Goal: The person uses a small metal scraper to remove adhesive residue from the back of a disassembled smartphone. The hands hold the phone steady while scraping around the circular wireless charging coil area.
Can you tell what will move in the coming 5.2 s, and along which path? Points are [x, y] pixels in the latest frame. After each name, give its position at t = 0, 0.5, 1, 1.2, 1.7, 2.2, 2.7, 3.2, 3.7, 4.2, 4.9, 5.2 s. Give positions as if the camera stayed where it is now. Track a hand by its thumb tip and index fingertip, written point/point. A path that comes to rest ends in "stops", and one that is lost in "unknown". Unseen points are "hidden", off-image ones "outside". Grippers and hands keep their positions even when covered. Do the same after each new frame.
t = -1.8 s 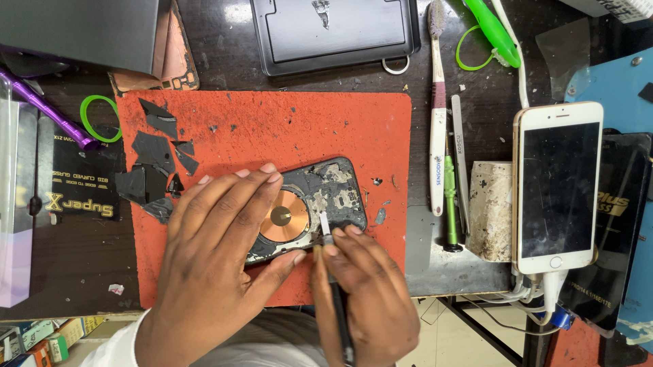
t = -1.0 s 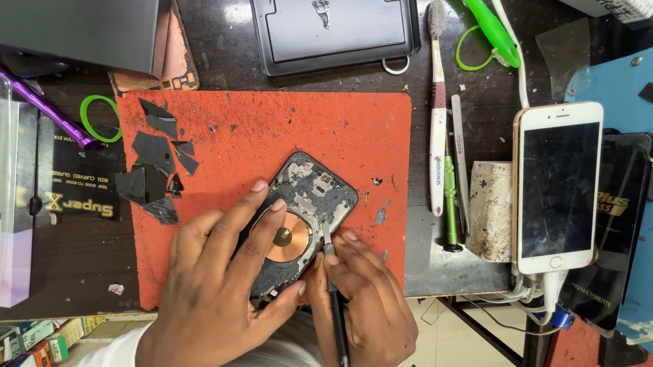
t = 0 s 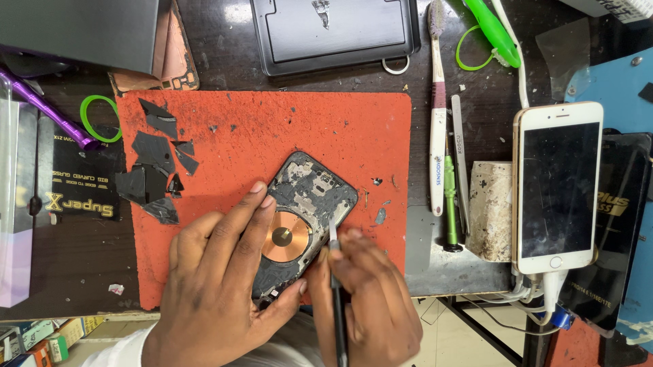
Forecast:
black smartphone with exposed copper coil: [282, 236] [281, 237] [279, 233] [274, 225] [274, 225] [275, 225] [275, 225] [275, 225] [276, 224] [275, 223] [272, 214] [272, 215]
black-handled metal scraper: [338, 304] [344, 290] [350, 298] [352, 303] [359, 292] [354, 298] [368, 290] [362, 292] [362, 290] [389, 290] [381, 296] [379, 298]
left hand: [297, 285]/[265, 201] [298, 285]/[266, 202] [288, 285]/[267, 195] [272, 277]/[273, 187] [295, 269]/[274, 187] [297, 268]/[274, 187] [297, 269]/[275, 186] [296, 268]/[274, 186] [298, 268]/[275, 185] [296, 268]/[279, 185] [323, 246]/[303, 167] [323, 246]/[303, 168]
right hand: [321, 253]/[334, 251] [328, 249]/[342, 249] [329, 260]/[343, 260] [334, 261]/[348, 255] [347, 251]/[358, 241] [336, 250]/[349, 243] [347, 249]/[367, 240] [345, 246]/[359, 244] [340, 249]/[356, 244] [352, 240]/[370, 243] [351, 254]/[367, 256] [351, 254]/[365, 256]

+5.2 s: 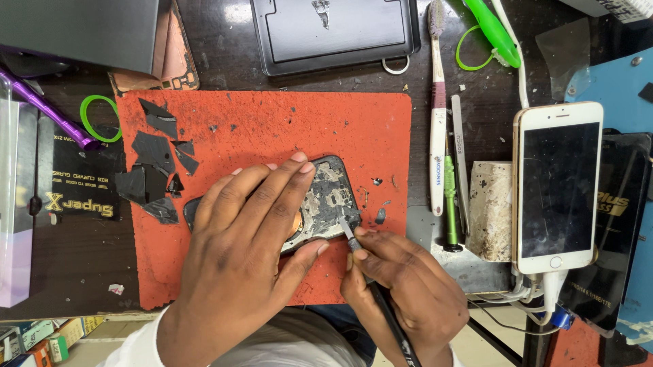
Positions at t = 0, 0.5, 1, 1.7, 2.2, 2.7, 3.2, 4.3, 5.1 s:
black-handled metal scraper: [379, 296] [364, 296] [354, 298] [357, 288] [359, 290] [363, 293] [363, 295] [370, 297] [408, 326]
left hand: [323, 244]/[303, 166] [323, 243]/[303, 164] [323, 242]/[303, 164] [322, 243]/[301, 163] [321, 242]/[300, 161] [323, 242]/[300, 162] [322, 241]/[299, 162] [323, 242]/[300, 163] [322, 266]/[308, 196]
right hand: [351, 251]/[365, 254] [345, 244]/[354, 254] [334, 246]/[347, 253] [341, 235]/[354, 249] [336, 245]/[351, 246] [336, 241]/[350, 247] [337, 250]/[350, 255] [339, 252]/[354, 253] [380, 307]/[391, 303]

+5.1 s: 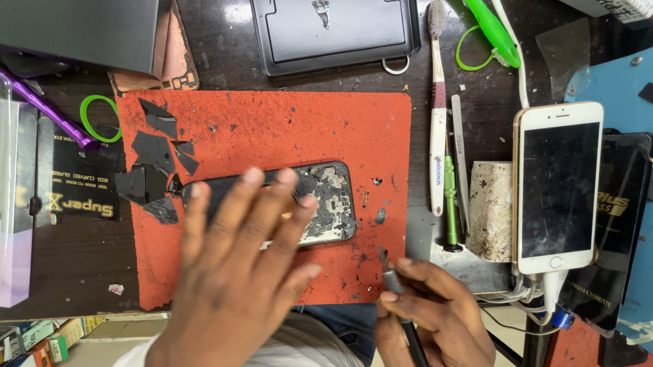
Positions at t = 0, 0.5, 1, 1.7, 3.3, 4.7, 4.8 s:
black-handled metal scraper: [408, 327] [438, 345] [387, 311] [406, 309] [366, 302] [359, 301] [357, 302]
left hand: [322, 267]/[308, 198] [348, 299]/[342, 227] [324, 261]/[324, 210] [336, 246]/[341, 227] [323, 246]/[296, 169] unknown
right hand: [380, 308]/[391, 304] [435, 339]/[450, 328] [360, 280]/[382, 275] [386, 283]/[402, 280] [345, 261]/[367, 275] [341, 261]/[362, 275] [339, 260]/[361, 274]

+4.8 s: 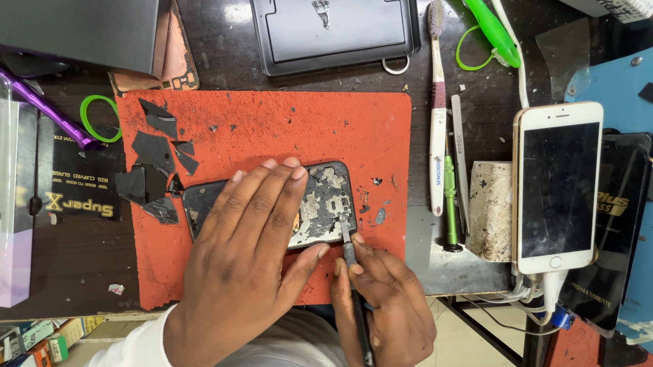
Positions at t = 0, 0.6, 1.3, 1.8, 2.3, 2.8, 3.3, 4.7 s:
black-handled metal scraper: [357, 303] [359, 303] [359, 299] [361, 298] [365, 299] [363, 306] [361, 300] [343, 299]
left hand: [323, 247]/[296, 170] [323, 246]/[296, 169] [322, 248]/[294, 168] [323, 249]/[294, 169] [323, 248]/[294, 169] [320, 248]/[294, 170] [320, 248]/[293, 169] [281, 252]/[254, 168]
right hand: [339, 261]/[361, 274] [337, 265]/[362, 275] [336, 253]/[358, 264] [336, 250]/[358, 260] [338, 256]/[360, 264] [337, 260]/[359, 275] [334, 254]/[357, 272] [325, 262]/[340, 276]

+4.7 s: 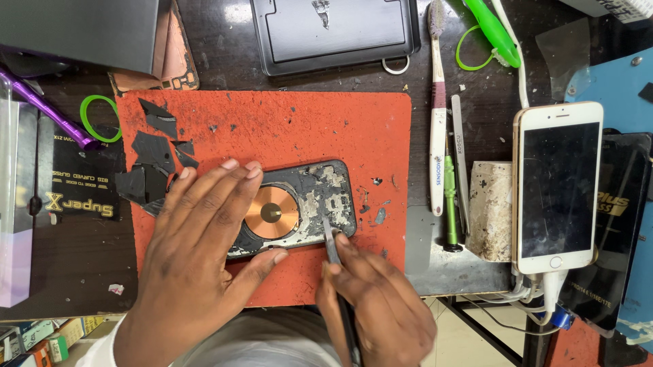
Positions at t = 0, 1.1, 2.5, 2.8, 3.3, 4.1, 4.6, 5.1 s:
black-handled metal scraper: [343, 300] [350, 310] [381, 303] [374, 302] [369, 302] [368, 300] [356, 291] [370, 292]
right hand: [325, 263]/[340, 276] [333, 275]/[348, 280] [345, 266]/[363, 265] [340, 263]/[356, 262] [336, 251]/[351, 252] [339, 261]/[353, 265] [334, 249]/[347, 253] [342, 248]/[359, 251]

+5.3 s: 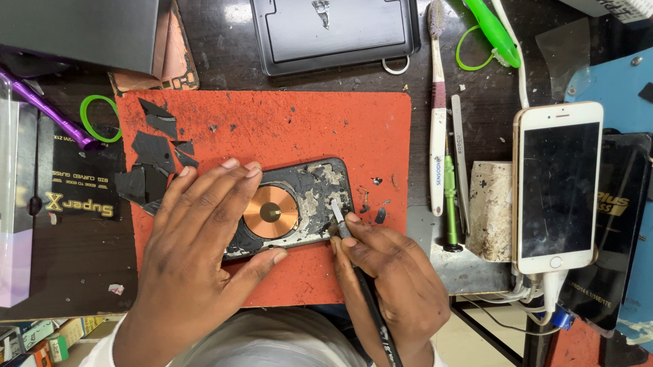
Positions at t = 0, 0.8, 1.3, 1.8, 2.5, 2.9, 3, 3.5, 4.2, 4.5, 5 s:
black-handled metal scraper: [365, 284] [364, 285] [365, 279] [367, 281] [365, 287] [368, 287] [372, 300] [362, 295] [352, 299] [350, 302] [359, 307]
right hand: [338, 244]/[355, 245] [333, 240]/[351, 243] [339, 241]/[358, 239] [339, 240]/[357, 243] [338, 241]/[354, 244] [337, 246]/[356, 250] [337, 258]/[358, 259] [336, 250]/[351, 259] [333, 247]/[341, 249] [325, 251]/[344, 259] [331, 275]/[351, 271]

